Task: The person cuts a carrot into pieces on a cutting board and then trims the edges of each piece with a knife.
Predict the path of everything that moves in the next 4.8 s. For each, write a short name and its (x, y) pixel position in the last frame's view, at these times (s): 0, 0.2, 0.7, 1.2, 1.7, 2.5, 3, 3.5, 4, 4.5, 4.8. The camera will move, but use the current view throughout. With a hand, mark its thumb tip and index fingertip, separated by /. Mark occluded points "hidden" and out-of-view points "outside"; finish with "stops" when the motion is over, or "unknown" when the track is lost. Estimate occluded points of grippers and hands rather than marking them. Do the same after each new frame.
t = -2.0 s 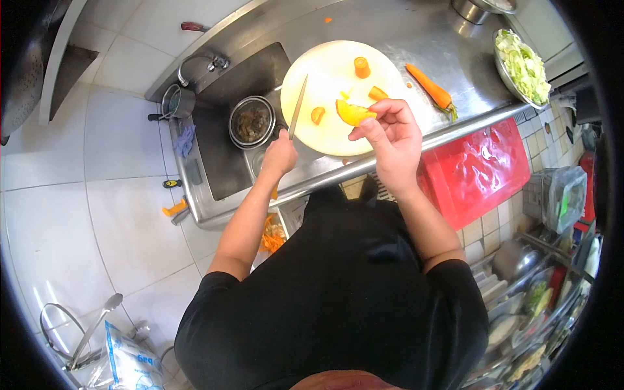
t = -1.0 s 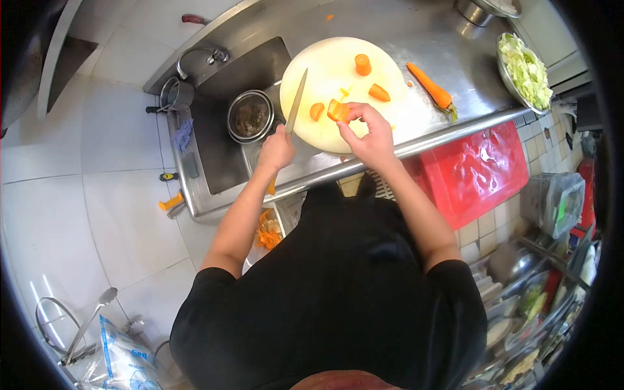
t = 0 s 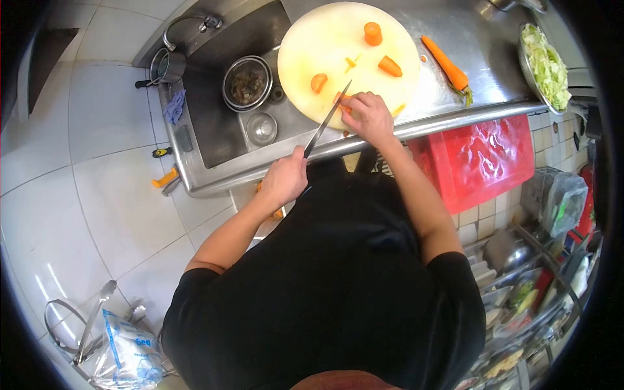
yellow-handled kitchen knife: (316, 137) (313, 141) (312, 140) (326, 115) (319, 117) (318, 123) (300, 104) (288, 102) stops
carved carrot piece: (344, 101) (343, 102) (342, 101) (345, 101) (342, 102) (345, 100) (347, 97) (345, 88) (350, 89) (341, 100) (342, 95)
left hand: (305, 162)/(298, 156) (301, 165)/(295, 159) (301, 163)/(294, 157) (318, 131)/(312, 126) (315, 126)/(319, 128) (317, 130)/(319, 136) (301, 109)/(306, 110) (291, 107)/(294, 108) stops
right hand: (346, 110)/(344, 102) (345, 109)/(344, 102) (346, 109)/(344, 101) (345, 110)/(345, 103) (347, 110)/(347, 105) (347, 109)/(346, 105) (347, 105)/(351, 95) (352, 95)/(351, 85) (353, 109)/(367, 77) (343, 112)/(354, 86) (344, 104)/(359, 82)

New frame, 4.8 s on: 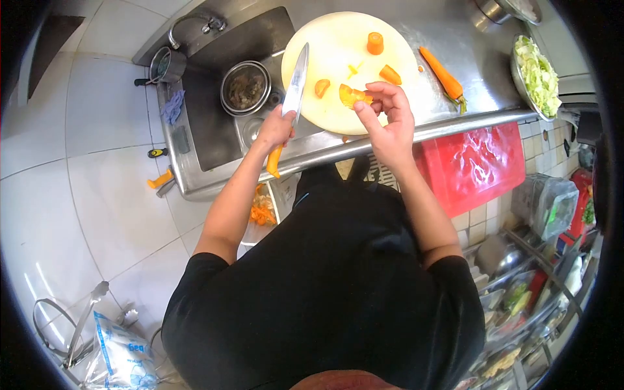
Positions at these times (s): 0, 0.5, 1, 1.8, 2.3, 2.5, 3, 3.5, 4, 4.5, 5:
yellow-handled kitchen knife: (290, 106) (291, 106) (290, 106) (310, 115) (312, 130) (305, 122) (305, 127) (303, 139) (305, 141) (304, 142) (295, 131)
carved carrot piece: (354, 97) (359, 100) (358, 107) (358, 112) (343, 109) (334, 104) (332, 103) (336, 103) stops
small carrot wedge: (322, 88) (322, 88) (322, 88) (321, 87) (320, 87) (311, 80) stops
left hand: (295, 112)/(293, 111) (295, 112)/(293, 111) (295, 111)/(293, 111) (308, 122)/(313, 124) (309, 138)/(309, 138) (303, 128)/(302, 129) (304, 131)/(305, 132) (300, 144)/(304, 147) (304, 147)/(304, 150) (303, 146)/(304, 149) (294, 139)/(296, 142)
right hand: (353, 106)/(367, 86) (364, 107)/(373, 96) (365, 98)/(361, 108) (341, 62)/(343, 60) (349, 114)/(350, 102) (342, 110)/(344, 99) (342, 108)/(343, 99) (343, 107)/(337, 96) (340, 107)/(337, 96) (341, 107)/(338, 96) (342, 108)/(349, 87)

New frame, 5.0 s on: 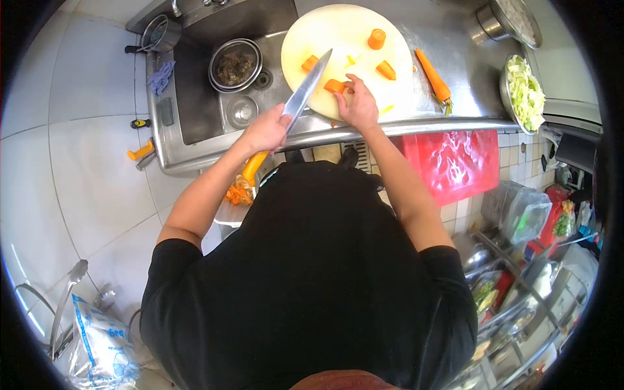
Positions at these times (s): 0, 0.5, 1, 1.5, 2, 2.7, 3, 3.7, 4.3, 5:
yellow-handled kitchen knife: (292, 110) (291, 113) (295, 124) (291, 125) (291, 123) (291, 123) (293, 121) (302, 115) (291, 115) (288, 125)
left hand: (290, 118)/(291, 121) (292, 116)/(291, 119) (296, 126)/(296, 129) (293, 125)/(293, 128) (292, 126)/(289, 129) (293, 125)/(286, 128) (294, 122)/(288, 126) (305, 118)/(301, 120) (295, 116)/(297, 117) (292, 127)/(293, 129)
right hand: (337, 94)/(346, 76) (354, 89)/(357, 74) (334, 93)/(335, 84) stops

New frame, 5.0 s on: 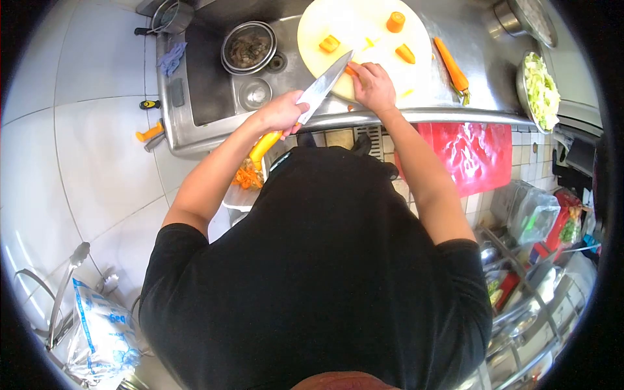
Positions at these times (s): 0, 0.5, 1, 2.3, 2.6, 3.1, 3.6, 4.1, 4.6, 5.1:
yellow-handled kitchen knife: (304, 105) (305, 104) (312, 96) (317, 92) (311, 82) (307, 75) (295, 91) (308, 97) (312, 108) (309, 110)
left hand: (309, 107)/(309, 109) (307, 107)/(309, 107) (318, 97)/(318, 99) (321, 92)/(324, 93) (314, 84)/(316, 86) (310, 80)/(311, 78) (294, 101)/(296, 94) (310, 101)/(312, 100) (313, 113)/(314, 112) (308, 118)/(303, 119)
right hand: (354, 75)/(350, 64) (354, 75)/(349, 64) (353, 73)/(350, 65) (354, 76)/(353, 62) (354, 75)/(358, 61) (359, 47)/(366, 38) (356, 85)/(360, 62) (352, 80)/(356, 68) (348, 86)/(348, 73) (348, 85)/(345, 72)

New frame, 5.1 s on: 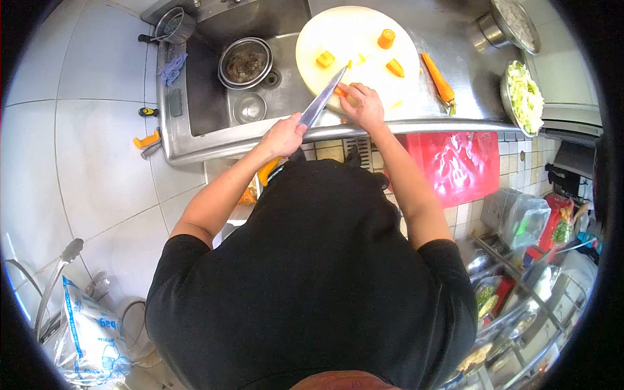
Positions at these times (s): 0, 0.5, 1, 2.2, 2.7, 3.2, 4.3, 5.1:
left hand: (305, 127)/(300, 129) (304, 128)/(299, 123) (303, 129)/(298, 127) (315, 116)/(309, 115) (312, 112)/(307, 111) (314, 118)/(308, 114) (305, 119)/(305, 120) (303, 119)/(304, 120)

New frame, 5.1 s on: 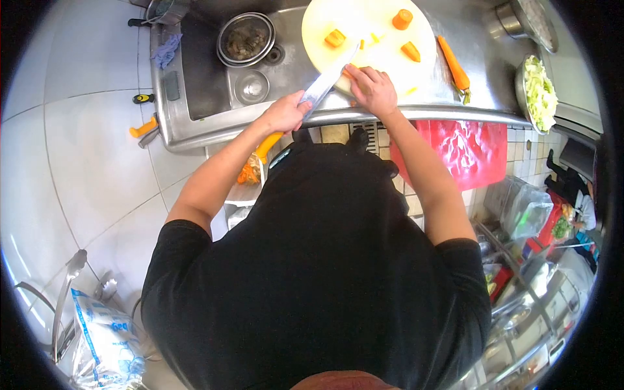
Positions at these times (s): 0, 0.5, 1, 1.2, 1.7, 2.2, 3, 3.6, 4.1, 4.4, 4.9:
yellow-handled kitchen knife: (307, 102) (318, 91) (317, 92) (322, 87) (327, 83) (327, 82) (325, 80) (319, 75) (322, 88) (321, 91) (327, 90)
left hand: (311, 104)/(312, 104) (324, 91)/(323, 92) (324, 92)/(323, 95) (328, 86)/(326, 90) (333, 84)/(332, 86) (333, 84)/(331, 88) (331, 82)/(330, 84) (323, 77)/(319, 79) (323, 90)/(318, 89) (322, 95)/(316, 92) (327, 96)/(318, 93)

